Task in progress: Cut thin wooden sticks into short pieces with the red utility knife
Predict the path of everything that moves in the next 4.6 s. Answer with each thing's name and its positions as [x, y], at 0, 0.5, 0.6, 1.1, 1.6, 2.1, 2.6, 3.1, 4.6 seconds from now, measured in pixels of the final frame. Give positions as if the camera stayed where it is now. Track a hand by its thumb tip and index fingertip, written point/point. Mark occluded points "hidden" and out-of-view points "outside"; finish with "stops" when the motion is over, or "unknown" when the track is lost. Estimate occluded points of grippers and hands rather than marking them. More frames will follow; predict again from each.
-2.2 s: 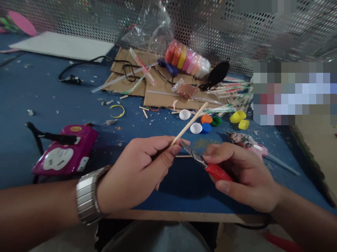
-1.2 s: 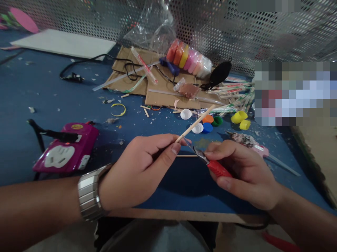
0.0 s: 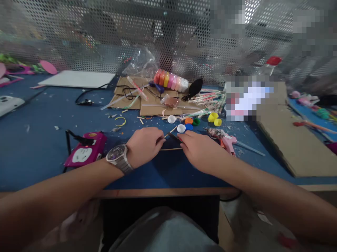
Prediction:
right hand: [183, 144]/[177, 142] [182, 146]/[171, 135] [182, 146]/[171, 134] [180, 145]/[169, 132] [184, 148]/[171, 135] [181, 146]/[169, 133] [186, 149]/[173, 136] [183, 146]/[171, 134] [196, 128]/[188, 119]

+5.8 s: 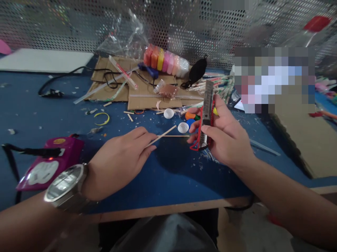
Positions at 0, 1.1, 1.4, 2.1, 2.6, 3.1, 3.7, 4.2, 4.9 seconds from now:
red utility knife: [206, 120] [194, 128] [194, 134] [189, 166] [185, 170] [185, 171] [183, 175] [183, 177] [187, 176]
wooden stick: [159, 138] [166, 157] [167, 156] [165, 152] [169, 147] stops
left hand: [153, 145]/[156, 143] [160, 161]/[164, 159] [160, 159]/[162, 162] [158, 153]/[158, 164] [158, 154]/[156, 166] [155, 158]/[158, 171] [152, 159]/[153, 171] [153, 158]/[152, 170] [152, 158]/[152, 168]
right hand: [200, 127]/[211, 86] [192, 135]/[185, 109] [192, 141]/[178, 122] [192, 174]/[169, 148] [188, 177]/[166, 150] [185, 175]/[163, 150] [183, 176]/[158, 153] [181, 175]/[167, 157] [182, 169]/[170, 157]

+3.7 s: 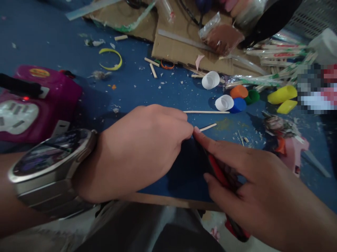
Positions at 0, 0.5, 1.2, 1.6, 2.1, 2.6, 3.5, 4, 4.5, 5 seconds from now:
right hand: [212, 169]/[184, 132] [210, 168]/[195, 140] [212, 161]/[199, 141] [211, 160]/[198, 140] [209, 160]/[198, 139] [208, 162]/[197, 141] [207, 159]/[194, 140] [211, 161]/[194, 141] [211, 161]/[192, 141] [207, 159]/[190, 137]

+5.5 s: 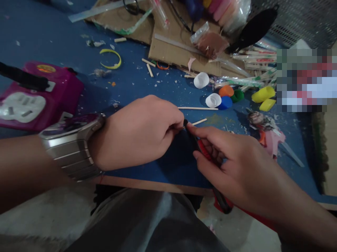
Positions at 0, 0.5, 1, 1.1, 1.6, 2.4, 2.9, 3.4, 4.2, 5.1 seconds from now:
red utility knife: [206, 156] [209, 159] [211, 163] [211, 162] [218, 165] [232, 142] [242, 180] stops
wooden stick: [194, 124] [193, 125] [191, 126] [191, 125] [188, 125] [189, 127] [188, 131] [201, 130] [212, 132] [215, 151]
left hand: [167, 128]/[166, 140] [171, 126]/[166, 139] [173, 127]/[169, 142] [173, 127]/[171, 141] [170, 127]/[173, 137] [178, 127]/[169, 134] [186, 127]/[178, 132] [194, 129]/[183, 134] [207, 126]/[191, 138] [199, 139]/[191, 157]
right hand: [200, 148]/[184, 131] [205, 154]/[187, 137] [206, 159]/[188, 144] [207, 158]/[189, 144] [212, 155]/[195, 130] [214, 129]/[203, 125] [196, 134]/[191, 134] [205, 134]/[195, 140] [219, 134]/[204, 145] [222, 155]/[215, 168]

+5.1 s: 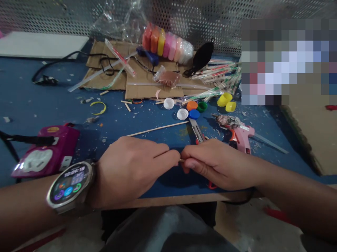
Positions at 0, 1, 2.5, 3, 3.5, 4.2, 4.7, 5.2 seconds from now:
red utility knife: [201, 140] [201, 140] [201, 140] [201, 140] [201, 140] [207, 154] [208, 131] [198, 128]
wooden stick: [181, 161] [182, 162] [168, 136] [166, 133] [172, 140] [158, 130] [171, 146] [164, 144]
short wooden stick piece: hidden hidden [183, 144] [179, 131] [178, 123] stops
left hand: [164, 155]/[165, 170] [168, 155]/[170, 172] [161, 139]/[173, 140] [167, 136]/[175, 147] [172, 144]/[169, 163] [160, 132]/[158, 157] [165, 145]/[174, 147] [160, 146]/[162, 149]
right hand: [181, 164]/[187, 175] [183, 166]/[187, 177] [182, 145]/[175, 147] [184, 135]/[175, 128] [183, 146]/[170, 134] [200, 147]/[192, 130] [198, 129]/[191, 115] [196, 133]/[184, 123]

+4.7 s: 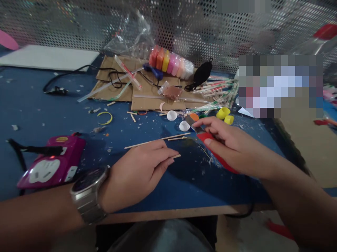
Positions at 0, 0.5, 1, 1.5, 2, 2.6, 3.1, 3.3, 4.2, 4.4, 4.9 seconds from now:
red utility knife: [211, 143] [201, 140] [199, 137] [197, 154] [197, 165] [196, 169] [196, 169] [195, 169] [189, 167] [191, 171] [203, 181]
wooden stick: [175, 157] [168, 154] [169, 155] stops
left hand: [171, 157]/[179, 158] [164, 156]/[165, 160] [166, 157]/[167, 160] [164, 156]/[167, 159] [165, 158]/[169, 162] [159, 160]/[168, 165] [154, 165]/[167, 169] [153, 165]/[166, 169] [158, 162]/[166, 169] stops
right hand: [201, 142]/[194, 127] [199, 145]/[187, 135] [198, 139]/[189, 126] [192, 154]/[180, 142] [190, 163]/[175, 148] [189, 165]/[174, 152] [189, 167]/[173, 154] [188, 167]/[172, 155] [183, 164]/[173, 161] [187, 169]/[174, 164] [193, 174]/[178, 164]

